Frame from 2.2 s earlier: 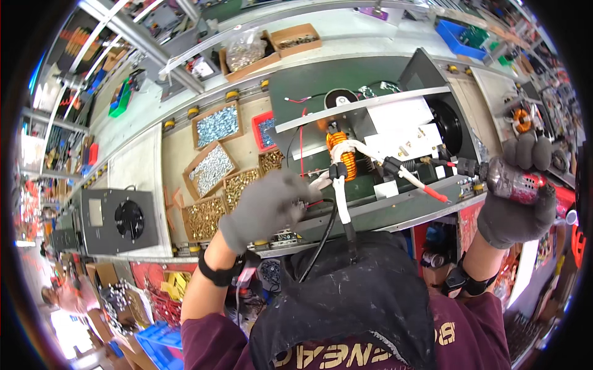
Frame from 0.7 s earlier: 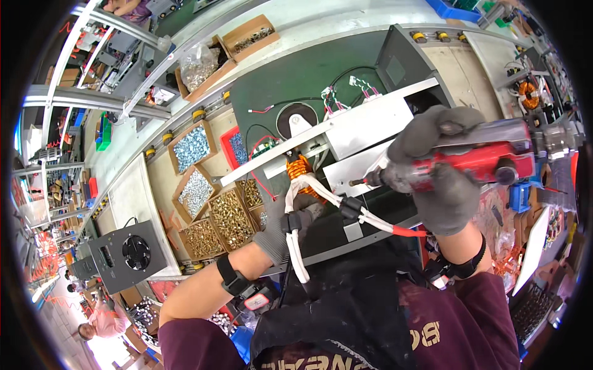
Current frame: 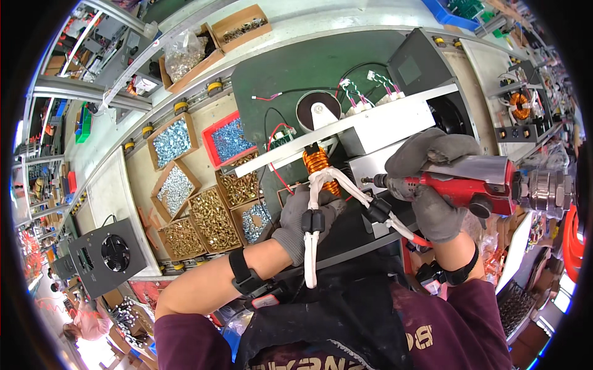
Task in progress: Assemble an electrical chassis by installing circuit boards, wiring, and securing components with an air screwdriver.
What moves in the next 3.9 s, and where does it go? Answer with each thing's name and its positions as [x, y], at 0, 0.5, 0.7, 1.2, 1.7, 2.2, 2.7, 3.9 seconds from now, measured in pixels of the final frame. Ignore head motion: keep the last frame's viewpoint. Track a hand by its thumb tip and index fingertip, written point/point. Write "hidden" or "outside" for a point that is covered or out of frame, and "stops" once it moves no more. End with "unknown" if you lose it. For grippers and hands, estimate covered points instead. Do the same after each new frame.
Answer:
red air screwdriver: [459, 185] [452, 187] [448, 194] [439, 192] [487, 218] [425, 331] [412, 357] outside
left hand: [332, 202]/[326, 195] [334, 203]/[329, 196] [334, 199]/[333, 183] [305, 212]/[316, 188] [176, 224]/[173, 220] [187, 200]/[184, 196] [185, 209]/[183, 205] [187, 315]/[180, 285]
right hand: [409, 183]/[435, 154] [404, 183]/[430, 156] [398, 183]/[426, 154] [389, 182]/[408, 167] [415, 216]/[427, 186] [338, 334]/[371, 342] [318, 365]/[341, 369] outside

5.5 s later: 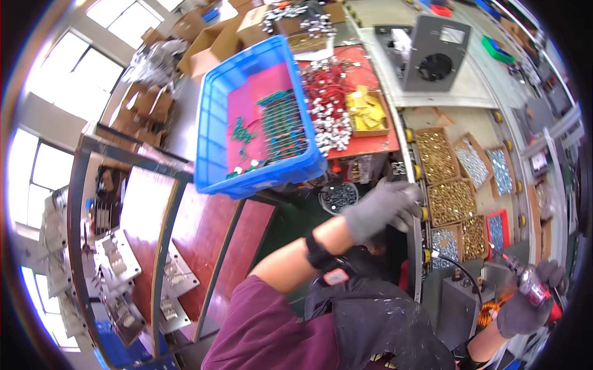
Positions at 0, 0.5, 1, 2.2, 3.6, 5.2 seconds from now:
red air screwdriver: [536, 287] hidden hidden hidden outside outside
small green circuit board: hidden [249, 130] [231, 92] outside [471, 368] hidden
left hand: [414, 191]/[420, 201] [245, 123]/[244, 123] [236, 93]/[240, 97] outside [468, 365]/[469, 360] [477, 348]/[480, 340]

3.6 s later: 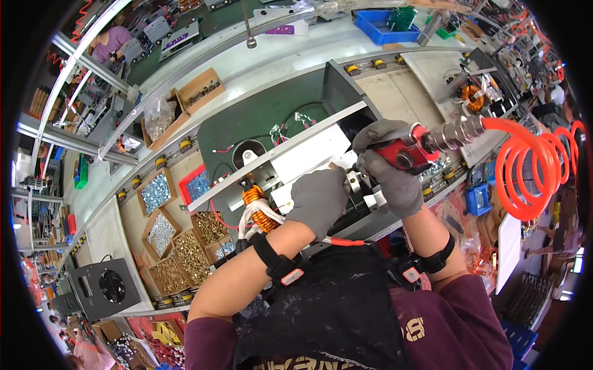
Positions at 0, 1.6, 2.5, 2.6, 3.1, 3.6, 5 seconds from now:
red air screwdriver: [403, 153] [331, 135] [331, 128] [345, 126] [381, 130] [393, 142] [424, 134]
small green circuit board: [348, 178] hidden hidden hidden [333, 171] [324, 175] [313, 188]
left hand: [345, 186]/[339, 183] [320, 173]/[310, 171] [331, 184]/[320, 177] [326, 184]/[323, 176] [319, 170]/[329, 156] [310, 159]/[310, 151] [203, 262]/[201, 255]
right hand: [368, 156]/[376, 133] [323, 151]/[329, 126] [316, 146]/[316, 114] [325, 143]/[328, 114] [344, 146]/[345, 127] [355, 154]/[359, 135] [414, 122]/[404, 113]

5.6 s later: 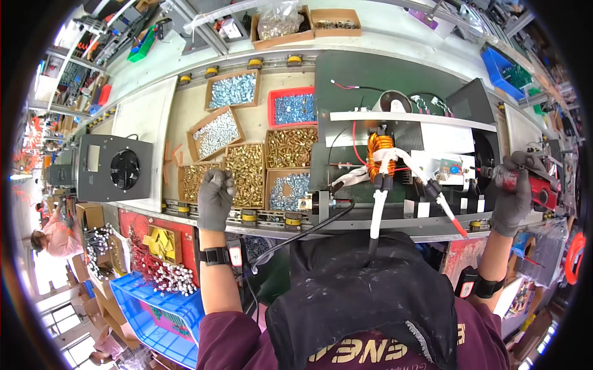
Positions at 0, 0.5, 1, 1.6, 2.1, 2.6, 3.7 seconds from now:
red air screwdriver: [528, 187] [538, 221] [545, 238] [548, 239] [557, 248] [556, 224] [527, 189]
white cable with red end: [435, 192] [435, 192] [435, 192] [435, 192] [444, 223] [350, 96] [429, 161]
brass screw: hidden hidden hidden [481, 187] [515, 186] [513, 172] [487, 151]
left hand: [217, 178]/[219, 176] [250, 184]/[247, 184] [214, 160]/[221, 160] [457, 164]/[445, 186] [473, 215]/[467, 190] [353, 52]/[360, 54] [432, 139]/[432, 140]
right hand: [521, 171]/[527, 160] [539, 216]/[546, 193] [551, 241]/[558, 207] [561, 247]/[557, 212] [572, 257]/[565, 234] [569, 240]/[566, 217] [532, 192]/[531, 183]

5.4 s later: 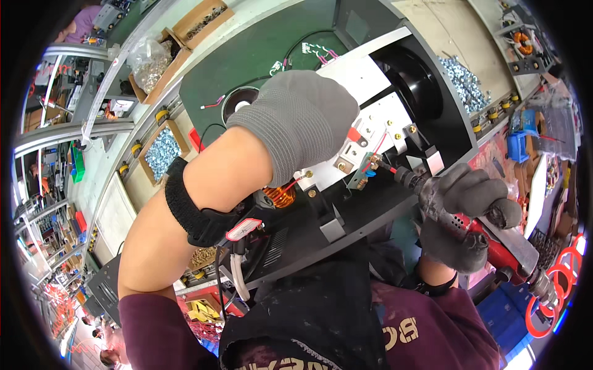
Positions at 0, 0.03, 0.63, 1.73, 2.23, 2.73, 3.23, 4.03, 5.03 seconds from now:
red air screwdriver: [474, 229] [474, 229] [553, 204] [526, 123] [468, 137] [459, 139] [460, 150] [463, 162] [509, 177]
small green circuit board: [364, 172] [364, 172] [364, 172] [344, 151] [344, 151] [339, 150] stops
white cable with red end: [352, 134] [351, 133] [354, 157] [276, 146] [276, 146] [269, 114] [311, 140] [332, 126] [249, 138]
dark metal chassis with coil: [338, 162] [337, 161] [339, 138] [311, 152] stops
brass screw: [375, 160] [374, 159] [471, 142] [478, 127] [363, 152] [344, 146] [330, 141] [330, 137] [318, 167]
left hand: [318, 121]/[323, 118] [318, 121]/[323, 118] [362, 187]/[349, 192] [343, 162]/[332, 175] [347, 166]/[327, 171] [250, 117]/[244, 116] [270, 131]/[269, 128] [299, 116]/[297, 114] [257, 72]/[266, 54]
right hand: [477, 250]/[493, 216] [478, 254]/[493, 219] [558, 221]/[558, 200] [531, 120]/[517, 83] [477, 132]/[461, 92] [477, 136]/[466, 102] [480, 147]/[467, 117] [436, 168]/[453, 107] [472, 136]/[495, 56]

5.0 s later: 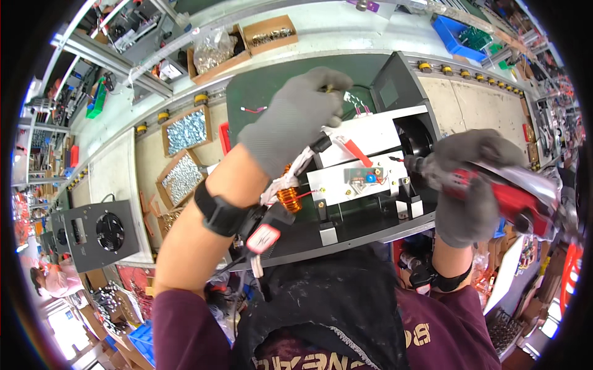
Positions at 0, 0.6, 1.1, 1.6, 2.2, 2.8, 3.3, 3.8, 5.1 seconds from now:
red air screwdriver: [482, 192] [503, 231] [508, 246] [516, 237] [502, 281] [483, 304] [493, 251] [496, 218] [489, 182]
white cable with black end: [257, 265] [257, 265] [257, 265] [257, 265] [257, 265] [257, 265] [257, 265] [214, 169] hidden
brass screw: [329, 89] [358, 154] [374, 156] [375, 158] [384, 166] [376, 165] [379, 177] [381, 163] [406, 147]
left hand: [337, 101]/[344, 91] [357, 128]/[369, 152] [376, 124]/[381, 157] [379, 129]/[379, 165] [389, 141]/[393, 178] [371, 141]/[378, 173] [243, 184]/[250, 163] [176, 164]/[183, 150] [341, 160]/[343, 156]
right hand: [464, 169]/[483, 134] [507, 222]/[518, 170] [506, 255]/[515, 204] [513, 262]/[537, 209] [496, 320]/[519, 276] [465, 312]/[511, 269] [513, 272]/[506, 217] [511, 230]/[519, 187] [495, 189]/[494, 155]

